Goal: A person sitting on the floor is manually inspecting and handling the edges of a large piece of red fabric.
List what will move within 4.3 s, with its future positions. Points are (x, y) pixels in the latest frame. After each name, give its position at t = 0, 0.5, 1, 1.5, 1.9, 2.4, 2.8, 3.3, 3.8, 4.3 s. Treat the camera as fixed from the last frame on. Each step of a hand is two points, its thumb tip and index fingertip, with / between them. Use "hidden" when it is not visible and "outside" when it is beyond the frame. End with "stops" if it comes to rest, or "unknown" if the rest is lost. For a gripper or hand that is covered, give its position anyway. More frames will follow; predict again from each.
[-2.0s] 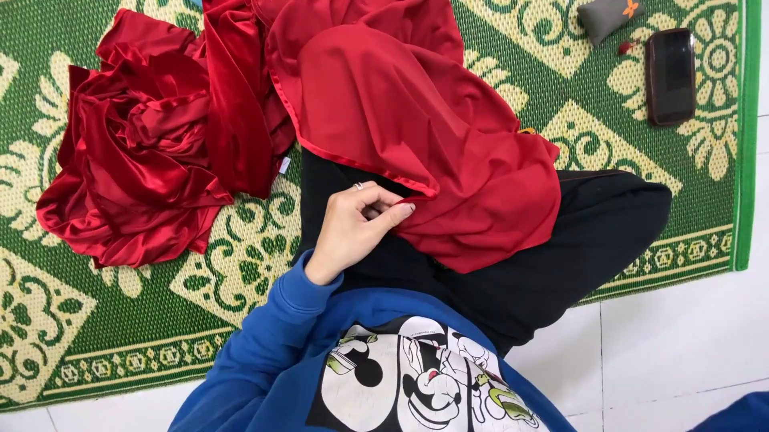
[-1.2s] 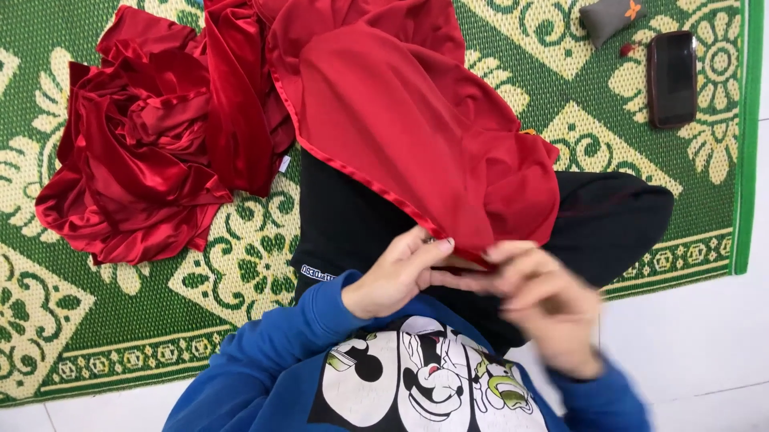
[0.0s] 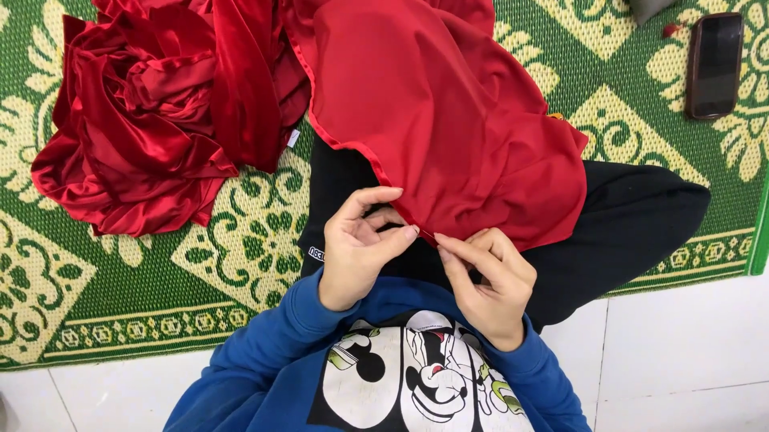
left hand: (416, 233)/(399, 191) (416, 233)/(415, 206) (418, 235)/(412, 202) (419, 239)/(413, 203) (420, 239)/(413, 204) (420, 240)/(412, 209) (421, 243)/(415, 208) (418, 243)/(412, 211) (422, 246)/(417, 206) (418, 236)/(413, 201)

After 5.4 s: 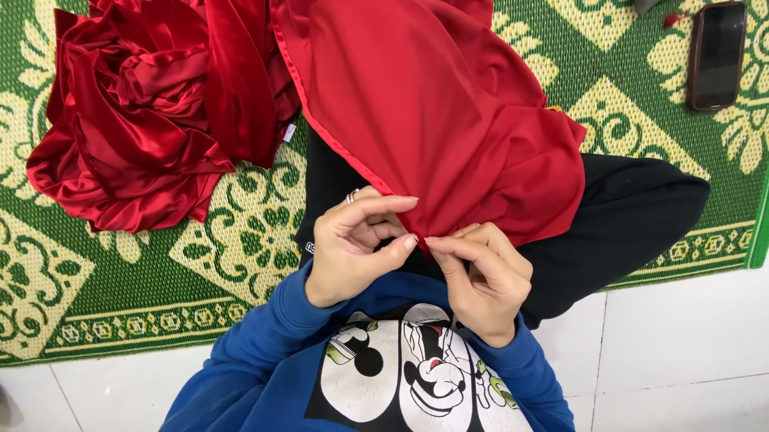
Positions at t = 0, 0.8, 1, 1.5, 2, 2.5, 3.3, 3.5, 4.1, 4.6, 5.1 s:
left hand: (416, 240)/(411, 201) (414, 240)/(407, 201) (416, 241)/(409, 203) (415, 241)/(406, 203) (413, 236)/(404, 197) (406, 229)/(397, 195) (408, 231)/(399, 194) (409, 232)/(399, 196) (408, 237)/(399, 198) (407, 234)/(399, 195) (403, 232)/(396, 197)

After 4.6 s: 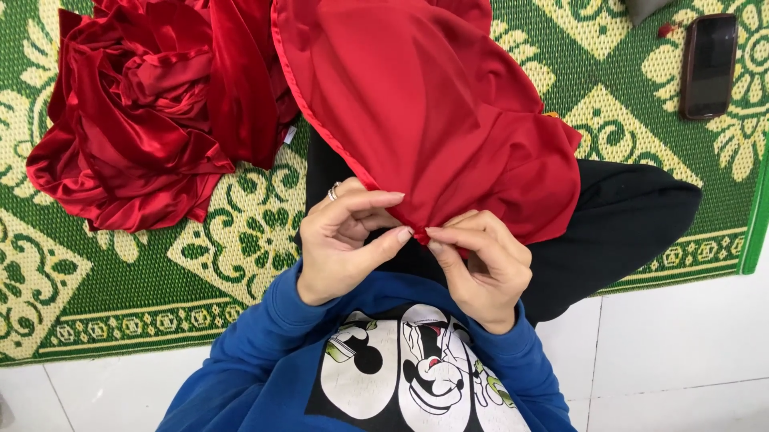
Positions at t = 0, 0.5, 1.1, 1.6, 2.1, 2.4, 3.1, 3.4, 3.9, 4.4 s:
left hand: (407, 232)/(400, 193) (403, 230)/(396, 194) (403, 232)/(397, 200) (403, 234)/(395, 200) (407, 233)/(402, 195) (415, 220)/(416, 193) (411, 205)/(414, 188) (422, 203)/(417, 174) (423, 205)/(430, 185) (431, 224)/(419, 167)
right hand: (429, 234)/(430, 232) (434, 233)/(430, 234) (427, 233)/(426, 234) (421, 229)/(427, 236) (422, 219)/(424, 229) (419, 215)/(433, 237) (421, 207)/(436, 228) (428, 200)/(436, 215) (422, 193)/(426, 190) (612, 123)/(611, 131)

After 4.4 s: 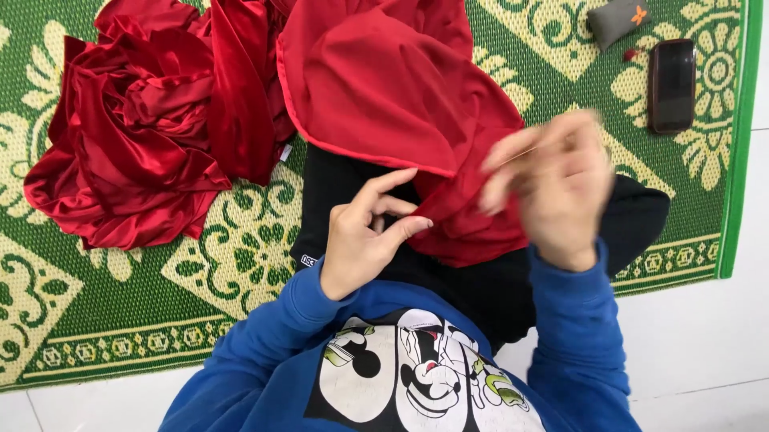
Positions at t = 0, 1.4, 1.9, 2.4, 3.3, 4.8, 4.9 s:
sewing needle: (519, 156) hidden hidden hidden (398, 219) hidden hidden
left hand: (423, 224)/(411, 170) (381, 185)/(377, 178) (369, 182)/(374, 191) (432, 210)/(465, 207) (381, 214)/(354, 171) (391, 228)/(382, 193) (394, 230)/(385, 195)

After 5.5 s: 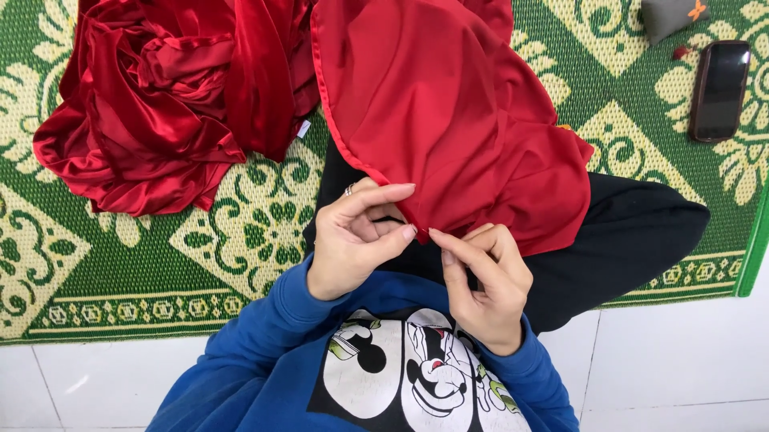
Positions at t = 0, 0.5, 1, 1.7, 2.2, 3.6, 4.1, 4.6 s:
left hand: (415, 229)/(409, 187) (416, 231)/(410, 192) (418, 233)/(410, 199) (419, 234)/(412, 202) (420, 239)/(414, 200) (421, 231)/(419, 196) stops
right hand: (449, 243)/(432, 231) (448, 245)/(432, 233) (433, 247)/(430, 235) (437, 246)/(434, 235) (444, 243)/(436, 239) (441, 238)/(441, 236) (440, 239)/(438, 233) (451, 239)/(440, 233)

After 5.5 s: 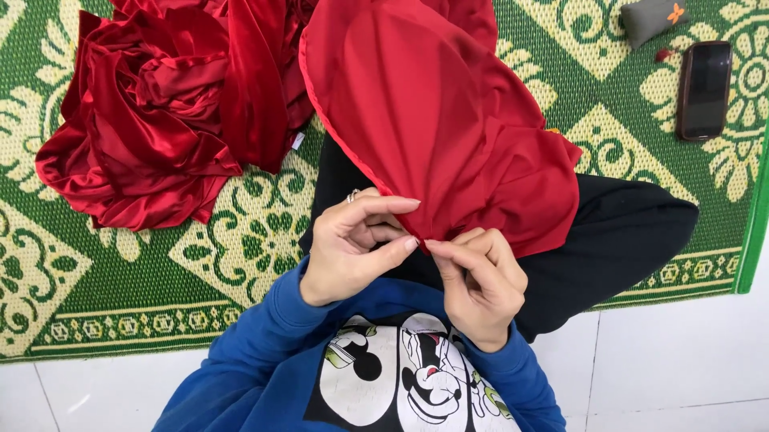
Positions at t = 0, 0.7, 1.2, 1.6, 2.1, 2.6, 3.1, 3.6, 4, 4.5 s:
left hand: (413, 241)/(412, 202) (417, 238)/(412, 199) (413, 232)/(412, 193) (413, 231)/(410, 195) (411, 236)/(410, 196) (409, 233)/(404, 193) (407, 231)/(404, 194) (404, 234)/(405, 196) (405, 231)/(402, 189) (398, 223)/(397, 191)
right hand: (436, 244)/(433, 240) (434, 243)/(436, 239) (443, 240)/(432, 236) (433, 240)/(428, 237) (432, 239)/(430, 242) (430, 236)/(430, 236) (429, 234)/(427, 235) (427, 233)/(427, 239) (423, 233)/(427, 236) (430, 228)/(427, 231)

